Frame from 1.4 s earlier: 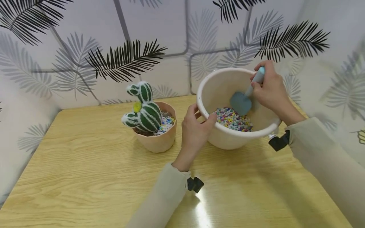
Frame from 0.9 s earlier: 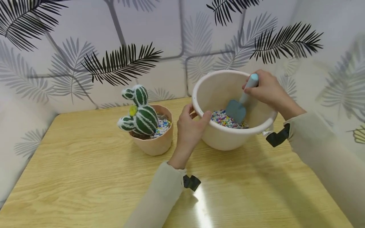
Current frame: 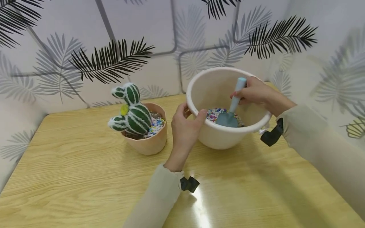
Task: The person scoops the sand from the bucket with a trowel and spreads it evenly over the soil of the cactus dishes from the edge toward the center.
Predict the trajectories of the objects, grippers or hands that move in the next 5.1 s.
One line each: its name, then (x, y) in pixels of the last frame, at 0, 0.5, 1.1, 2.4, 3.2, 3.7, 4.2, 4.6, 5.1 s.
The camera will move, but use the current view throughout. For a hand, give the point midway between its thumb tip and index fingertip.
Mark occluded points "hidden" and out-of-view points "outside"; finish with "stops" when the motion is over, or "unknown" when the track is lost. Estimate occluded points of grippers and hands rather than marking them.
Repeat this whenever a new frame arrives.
light blue trowel: (233, 107) (235, 112) (228, 108) (226, 97) (230, 93) (237, 88) (236, 84) (234, 81) (231, 79)
white plastic bucket: (227, 110) (234, 110) (229, 110) (224, 110) stops
left hand: (199, 106) (206, 109) (199, 107) (195, 102) (196, 100) (194, 100) (191, 101) (187, 104) (183, 108)
right hand: (230, 95) (234, 99) (230, 93) (232, 82) (239, 77) (247, 74) (250, 70) (248, 68) (246, 66)

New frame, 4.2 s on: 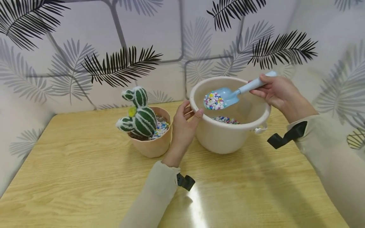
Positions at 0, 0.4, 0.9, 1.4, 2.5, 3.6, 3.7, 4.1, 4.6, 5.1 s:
light blue trowel: (240, 91) (237, 88) (235, 86) (225, 87) (209, 90) (199, 93) (197, 93) (196, 94) stops
left hand: (196, 106) (192, 109) (188, 113) (179, 120) (154, 138) (140, 126) (139, 127) (141, 128) (144, 131) (144, 129)
right hand: (253, 79) (252, 77) (249, 75) (240, 76) (224, 78) (214, 80) (212, 80) (211, 81) stops

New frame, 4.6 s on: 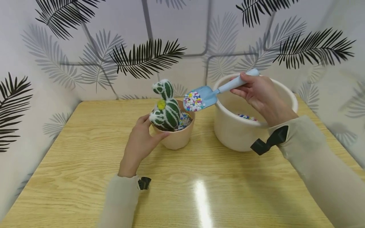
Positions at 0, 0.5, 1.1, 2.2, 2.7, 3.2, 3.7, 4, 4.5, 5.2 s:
light blue trowel: (220, 90) (218, 91) (218, 93) (216, 94) (216, 94) (215, 96) stops

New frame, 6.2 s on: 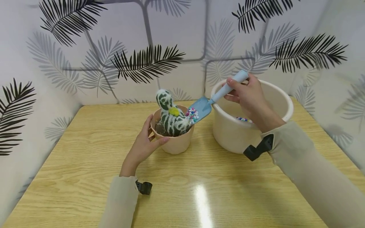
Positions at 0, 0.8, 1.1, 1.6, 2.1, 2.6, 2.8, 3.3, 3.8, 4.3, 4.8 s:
left hand: (163, 124) (164, 124) (165, 124) (167, 124) (171, 123) stops

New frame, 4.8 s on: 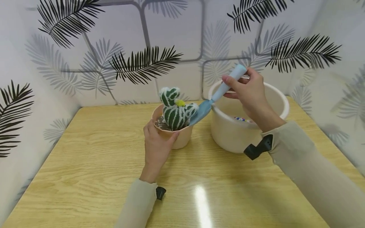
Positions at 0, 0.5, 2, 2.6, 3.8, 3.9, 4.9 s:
light blue trowel: (215, 98) (217, 96) (257, 84) (264, 87) (257, 94) (257, 94) (253, 98)
left hand: (170, 124) (169, 124) (176, 124) (202, 120) (218, 105) stops
right hand: (225, 79) (228, 76) (274, 65) (280, 69) (267, 77) (267, 77) (258, 82)

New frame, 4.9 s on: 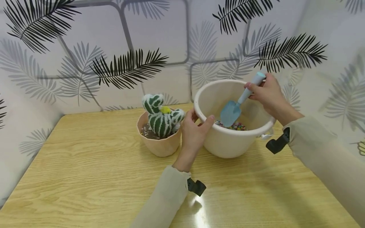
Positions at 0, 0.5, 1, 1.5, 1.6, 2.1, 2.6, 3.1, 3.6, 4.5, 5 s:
light blue trowel: (241, 100) (240, 101) (240, 104) (240, 102) (241, 99) (241, 106) (237, 110) (244, 106) (245, 110) (239, 114) (231, 117)
right hand: (245, 84) (243, 86) (240, 91) (242, 87) (242, 86) (238, 94) (236, 96) (240, 92) (241, 97) (232, 106) (225, 109)

